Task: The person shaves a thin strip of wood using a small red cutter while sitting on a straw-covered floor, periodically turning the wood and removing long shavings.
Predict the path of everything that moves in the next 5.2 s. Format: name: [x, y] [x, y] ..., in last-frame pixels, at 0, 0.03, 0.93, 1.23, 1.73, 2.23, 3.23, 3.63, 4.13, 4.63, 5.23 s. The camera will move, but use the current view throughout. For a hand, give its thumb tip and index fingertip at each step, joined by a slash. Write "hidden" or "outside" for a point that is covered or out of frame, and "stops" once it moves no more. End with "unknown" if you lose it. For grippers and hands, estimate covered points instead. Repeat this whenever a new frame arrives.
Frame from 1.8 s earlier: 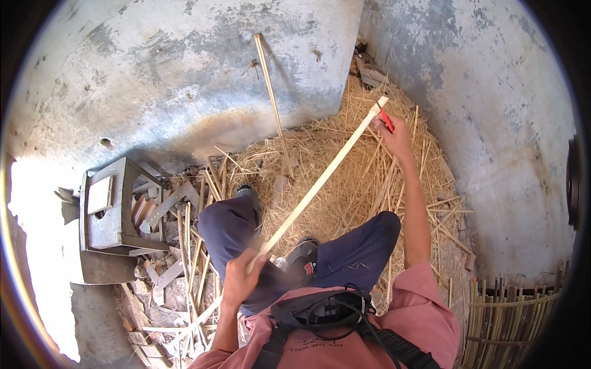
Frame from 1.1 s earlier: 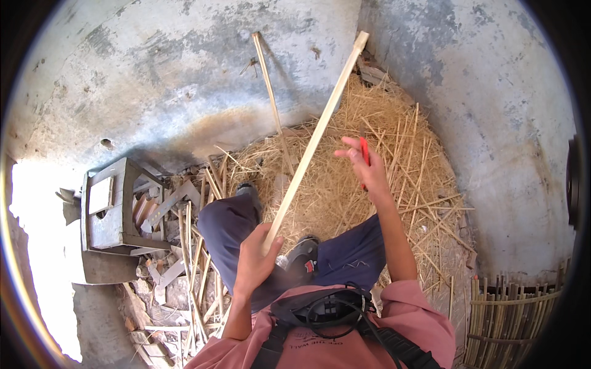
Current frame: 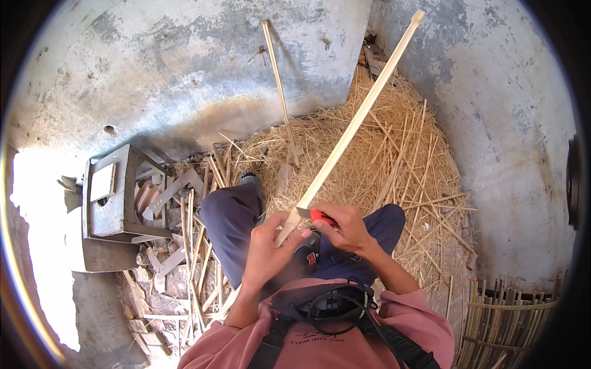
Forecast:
long pale bamboo strip: [322, 176] [322, 176] [323, 168] [322, 163] [310, 160] [319, 162] [314, 157] [314, 156] [321, 162] [317, 161] [316, 162]
small red utility cutter: [320, 217] [320, 218] [318, 224] [318, 218] [315, 223] [315, 224] [315, 220] [314, 218] [328, 197] [314, 220] [311, 215]
left hand: [308, 230]/[297, 220] [310, 230]/[298, 219] [314, 227]/[293, 230] [310, 222]/[292, 230] [311, 231]/[298, 223] [317, 231]/[301, 230] [310, 227]/[292, 229] [307, 222]/[290, 229] [313, 226]/[293, 227] [312, 227]/[288, 229] [306, 218]/[288, 225]
right hand: [315, 223]/[315, 209] [312, 227]/[313, 212] [309, 232]/[311, 214] [307, 226]/[311, 210] [309, 233]/[306, 215] [310, 232]/[308, 215] [308, 232]/[308, 213] [306, 227]/[306, 207] [316, 202]/[320, 181] [307, 230]/[306, 211] [302, 222]/[307, 203]

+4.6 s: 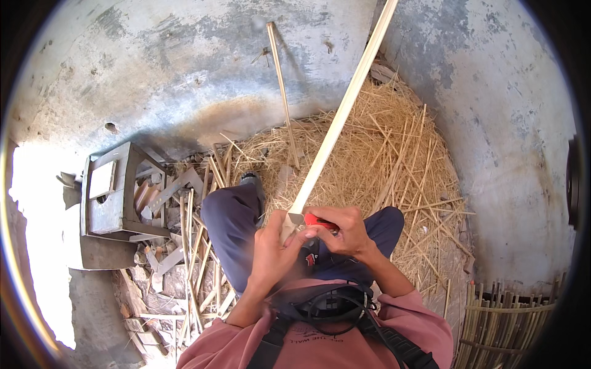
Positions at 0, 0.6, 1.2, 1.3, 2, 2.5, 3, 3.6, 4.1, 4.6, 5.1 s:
long pale bamboo strip: [319, 162] [319, 164] [316, 162] [318, 161] [307, 182] [307, 202] [292, 171] [331, 167] [324, 162] [332, 162] [332, 164]
small red utility cutter: [316, 220] [313, 215] [317, 203] [320, 200] [358, 132] [393, 94] [373, 138] [366, 152] [368, 137] [378, 138] [379, 147]
left hand: [313, 227]/[290, 229] [307, 218]/[289, 225] [300, 219]/[280, 229] [300, 218]/[280, 229] [287, 235]/[272, 249] [283, 256]/[269, 269] [261, 230]/[267, 261] [285, 219]/[303, 255] [297, 176]/[326, 208] [305, 185]/[321, 209] [303, 192]/[321, 211]
right hand: [308, 230]/[308, 211] [303, 223]/[308, 204] [310, 208]/[312, 191] [313, 205]/[315, 190] [351, 132]/[351, 126] [388, 89]/[387, 87] [366, 138]/[367, 138] [348, 152]/[337, 141] [345, 133]/[347, 117] [352, 137]/[357, 116] [356, 142]/[358, 122]

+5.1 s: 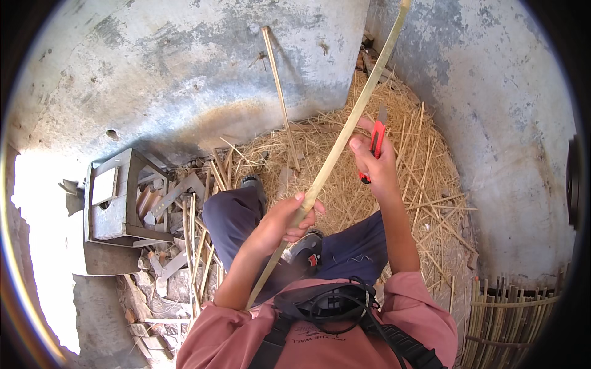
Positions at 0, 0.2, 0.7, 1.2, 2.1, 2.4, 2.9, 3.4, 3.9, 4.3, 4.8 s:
long pale bamboo strip: [330, 163] [320, 161] [321, 158] [322, 158] [320, 159] [317, 158] [323, 161] stops
small red utility cutter: [376, 145] [361, 160] [327, 200] [324, 205] [325, 201] [325, 207] stops
left hand: [301, 192]/[320, 210] [305, 199]/[318, 204] [322, 216]/[308, 209] [318, 214]/[309, 198] [316, 206]/[311, 205] [307, 210]/[302, 192] [320, 219]/[304, 199] [321, 222]/[306, 197] [320, 220]/[304, 204] [318, 217]/[300, 208] [317, 213]/[298, 209]
right hand: [353, 141]/[354, 121] [351, 167]/[345, 152] [319, 209]/[324, 194] [317, 214]/[319, 197] [318, 207]/[321, 192] [317, 213]/[319, 197] [317, 220]/[318, 203] [319, 220]/[320, 205] [318, 222]/[320, 204] [315, 220]/[319, 202] [313, 216]/[319, 199]

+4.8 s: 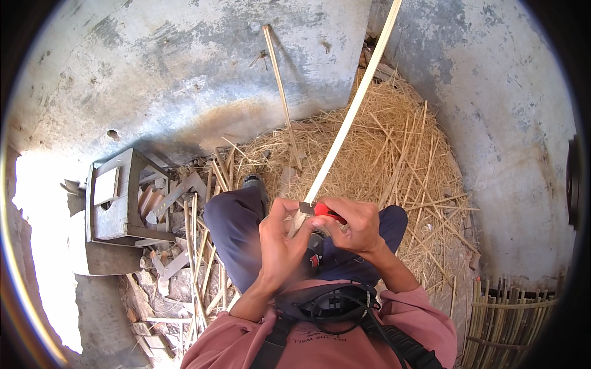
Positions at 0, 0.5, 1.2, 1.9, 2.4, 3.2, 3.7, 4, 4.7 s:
long pale bamboo strip: [328, 164] [331, 165] [334, 169] [333, 187] [317, 207] [315, 212] [308, 191] [316, 174] [325, 170]
small red utility cutter: [325, 211] [326, 209] [349, 188] [376, 160] [391, 123] [407, 125] [389, 139] [342, 189] [316, 221]
left hand: [319, 216]/[299, 211] [319, 214]/[298, 212] [303, 219]/[298, 221] [298, 237]/[294, 238] [286, 254]/[280, 255] [279, 260]/[274, 261] [281, 240]/[270, 236] [304, 233]/[284, 221] [316, 229]/[292, 214]
right hand: [315, 219]/[321, 202] [320, 214]/[325, 198] [337, 193]/[345, 179] [366, 162]/[369, 155] [386, 124]/[384, 118] [411, 109]/[393, 114] [384, 125]/[375, 123] [332, 195]/[332, 187] [310, 229]/[312, 217]

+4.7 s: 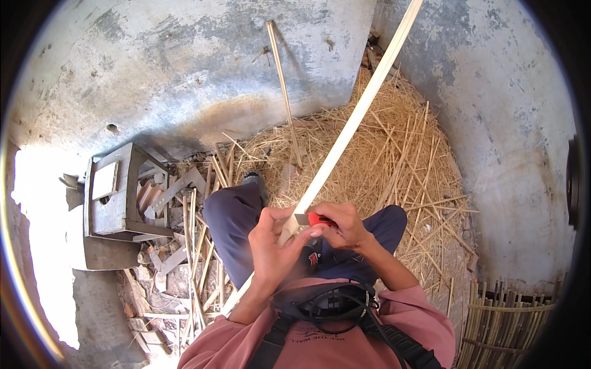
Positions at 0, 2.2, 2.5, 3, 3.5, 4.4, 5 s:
small red utility cutter: [317, 220] [353, 181] [360, 171] [353, 181] [326, 212] [321, 214] [320, 213]
left hand: [316, 227]/[292, 212] [305, 230]/[287, 229] [296, 232]/[281, 236] [294, 228]/[287, 221] [311, 224]/[299, 218] [319, 224]/[295, 215] [317, 221]/[294, 216]
right hand: [310, 228]/[312, 215] [339, 188]/[344, 177] [350, 173]/[355, 162] [341, 188]/[344, 177] [314, 222]/[320, 206] stops

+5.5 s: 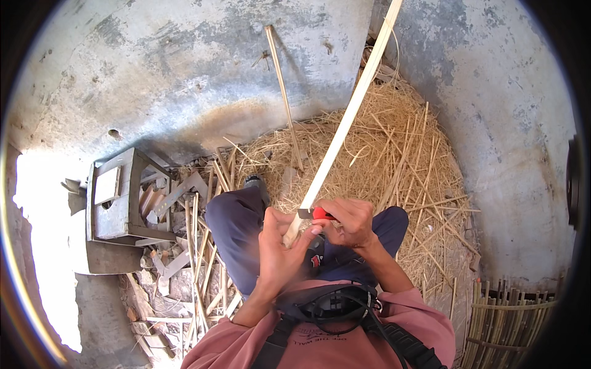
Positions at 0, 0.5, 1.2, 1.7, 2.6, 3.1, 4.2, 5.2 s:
long pale bamboo strip: [326, 164] [324, 163] [319, 181] [319, 211] [300, 192] [315, 201] [325, 201] [320, 171]
small red utility cutter: [320, 213] [320, 210] [351, 161] [390, 108] [374, 137] [369, 154] [388, 153] [319, 218]
left hand: [316, 224]/[294, 221] [306, 223]/[290, 222] [298, 238]/[284, 240] [297, 262]/[282, 261] [280, 242]/[272, 236] [295, 231]/[293, 227] [292, 231]/[303, 244] [313, 233]/[298, 211]
right hand: [314, 218]/[319, 206] [312, 216]/[319, 203] [342, 163]/[345, 155] [386, 105]/[384, 101] [366, 135]/[362, 132] [355, 148]/[347, 148] [376, 147]/[368, 138] [312, 227]/[313, 212]

